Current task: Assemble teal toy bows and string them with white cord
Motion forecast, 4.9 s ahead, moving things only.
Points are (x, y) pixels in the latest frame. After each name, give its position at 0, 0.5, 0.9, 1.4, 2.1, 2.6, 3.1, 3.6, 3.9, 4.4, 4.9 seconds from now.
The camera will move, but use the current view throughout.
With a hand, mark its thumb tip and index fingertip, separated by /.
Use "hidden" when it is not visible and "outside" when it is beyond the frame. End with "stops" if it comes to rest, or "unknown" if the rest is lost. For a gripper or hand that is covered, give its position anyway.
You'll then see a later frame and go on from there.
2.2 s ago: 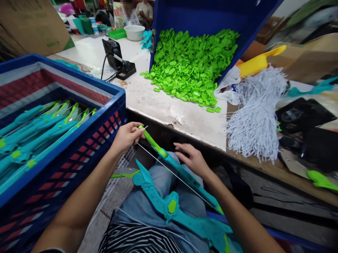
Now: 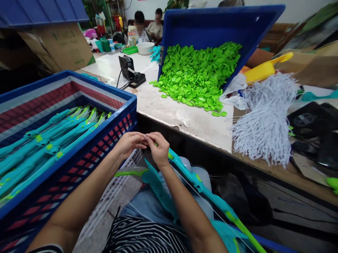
teal and green toy bow: (169, 202) (169, 202) (169, 202) (169, 202) (172, 240) (170, 242) (171, 241) (159, 241) (163, 238) (159, 197) (155, 202)
white cord: (198, 195) (206, 216) (200, 213) (195, 211) (175, 197) stops
white cord: hidden hidden hidden hidden (134, 230) (124, 225) (127, 226) (131, 228) (139, 214) (156, 248) (139, 227)
left hand: (146, 138)/(146, 138) (151, 145)/(149, 145) (148, 149)/(149, 152) (125, 166)/(123, 162) (120, 187)/(123, 185) (118, 171)/(116, 173) (121, 167)/(120, 162) (122, 166)/(124, 162) (129, 167)/(126, 165) (132, 156)/(130, 156) (128, 158)/(127, 161)
right hand: (146, 137)/(144, 137) (151, 143)/(147, 145) (150, 149)/(147, 151) (149, 159)/(143, 155) (130, 180)/(129, 168) (135, 185)/(134, 172) (135, 185)/(134, 172) (124, 166)/(122, 167) (139, 150)/(139, 154) (126, 178)/(121, 179) (129, 160)/(124, 163)

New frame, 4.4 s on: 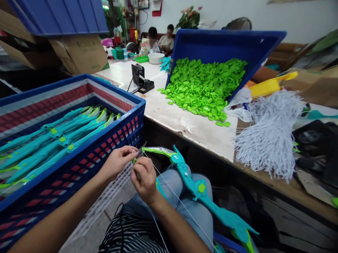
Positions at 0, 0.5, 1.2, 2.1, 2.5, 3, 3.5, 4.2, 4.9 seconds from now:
teal and green toy bow: (161, 191) (158, 194) (154, 198) (167, 236) (167, 233) (168, 232) (169, 233) (167, 231) (167, 227)
white cord: (158, 228) (147, 207) (146, 193) (149, 223) (149, 221) (151, 219) (155, 219) (156, 223) (159, 223)
left hand: (139, 153)/(137, 154) (136, 154)/(134, 158) (136, 155)/(136, 159) (134, 165)/(136, 168) (135, 164)/(139, 165) (137, 163)/(140, 165) (140, 164)/(139, 165) (138, 157)/(135, 161) (138, 159)/(136, 162)
right hand: (132, 172)/(128, 173) (136, 157)/(131, 159) (138, 157)/(132, 155) (136, 165)/(133, 168) (138, 164)/(136, 166) (139, 163)/(135, 162) (150, 152)/(148, 155) (138, 159)/(135, 161) (138, 160)/(133, 159)

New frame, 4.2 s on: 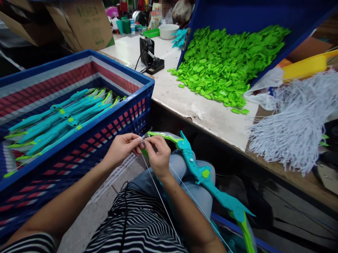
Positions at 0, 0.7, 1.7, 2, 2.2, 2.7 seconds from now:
teal and green toy bow: (204, 174) (204, 174) (204, 174) (205, 176) (203, 176) (205, 186)
teal and green toy bow: (172, 207) (172, 203) (171, 212) (183, 223) (187, 224) (196, 197)
white cord: (190, 195) (190, 195) (190, 195) (182, 180) (187, 190) (215, 170)
white cord: (161, 199) (164, 200) (153, 202) (161, 212) (162, 222) (203, 172)
left hand: (145, 139)/(142, 142) (146, 141)/(143, 144) (141, 149)/(143, 151) (124, 156)/(127, 151) (161, 200)/(170, 200) (178, 179)/(190, 169)
right hand: (146, 141)/(142, 143) (146, 142)/(140, 141) (145, 145)/(142, 149) (184, 164)/(184, 158) (197, 182)/(203, 171) (204, 193)/(196, 181)

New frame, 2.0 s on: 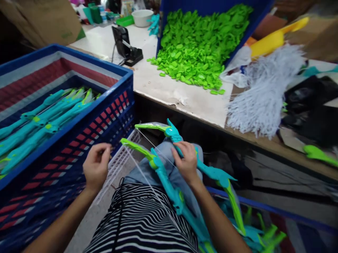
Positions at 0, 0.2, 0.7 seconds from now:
teal and green toy bow: (191, 155) (192, 156) (195, 165)
teal and green toy bow: (177, 200) (181, 200) (187, 176)
white cord: (172, 163) (180, 172) (201, 149)
white cord: (156, 195) (159, 204) (191, 152)
left hand: (112, 151)/(115, 146) (156, 186)/(165, 184) (170, 164)/(179, 152)
right hand: (173, 148)/(172, 143) (188, 163)/(192, 152) (194, 171)/(186, 162)

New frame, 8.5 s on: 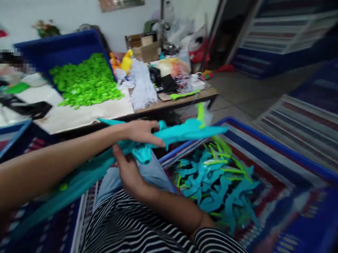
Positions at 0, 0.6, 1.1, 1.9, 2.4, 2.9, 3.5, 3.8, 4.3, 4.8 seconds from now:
teal and green toy bow: (138, 151) (131, 163) (137, 164) (129, 144) (124, 150) (124, 151) (124, 153) (124, 149) (126, 149) (129, 146)
teal and green toy bow: (153, 135) (124, 158) (125, 163) (127, 163) (129, 167) (127, 174) (130, 170) stops
small green plastic cap: hidden (120, 98) (120, 98) (120, 98) (120, 98) (120, 98) (120, 98) (120, 98) (121, 98) (125, 110)
left hand: (164, 143)/(159, 130) (127, 163)/(125, 160) (55, 132)/(57, 133) (125, 172)/(126, 157) (128, 177)/(124, 159) (125, 181)/(126, 165) (132, 152)/(133, 144) (130, 150)/(132, 144) (133, 148)/(134, 142) (137, 145)/(136, 137)

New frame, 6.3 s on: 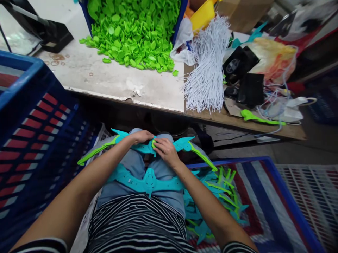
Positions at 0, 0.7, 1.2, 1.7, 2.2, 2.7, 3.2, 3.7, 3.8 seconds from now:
teal and green toy bow: (150, 147) (152, 147) (156, 145) (158, 146) (158, 147) stops
small green plastic cap: (175, 72) (175, 72) (175, 72) (169, 93) (161, 143) (157, 148) (156, 145) (155, 142) (156, 146)
left hand: (157, 138)/(155, 141) (156, 141)/(155, 139) (150, 147)/(158, 138) (158, 145)/(154, 145) (162, 142)/(156, 144) (161, 143)/(156, 146) (160, 147)/(153, 144) (149, 148)/(159, 144) (149, 158)/(158, 151)
right hand: (153, 148)/(151, 144) (153, 141)/(153, 133) (176, 72)/(175, 71) (171, 87)/(170, 87) (159, 143)/(158, 138) (156, 151)/(154, 146) (153, 152)/(157, 137) (174, 81)/(172, 81) (172, 69)/(173, 66)

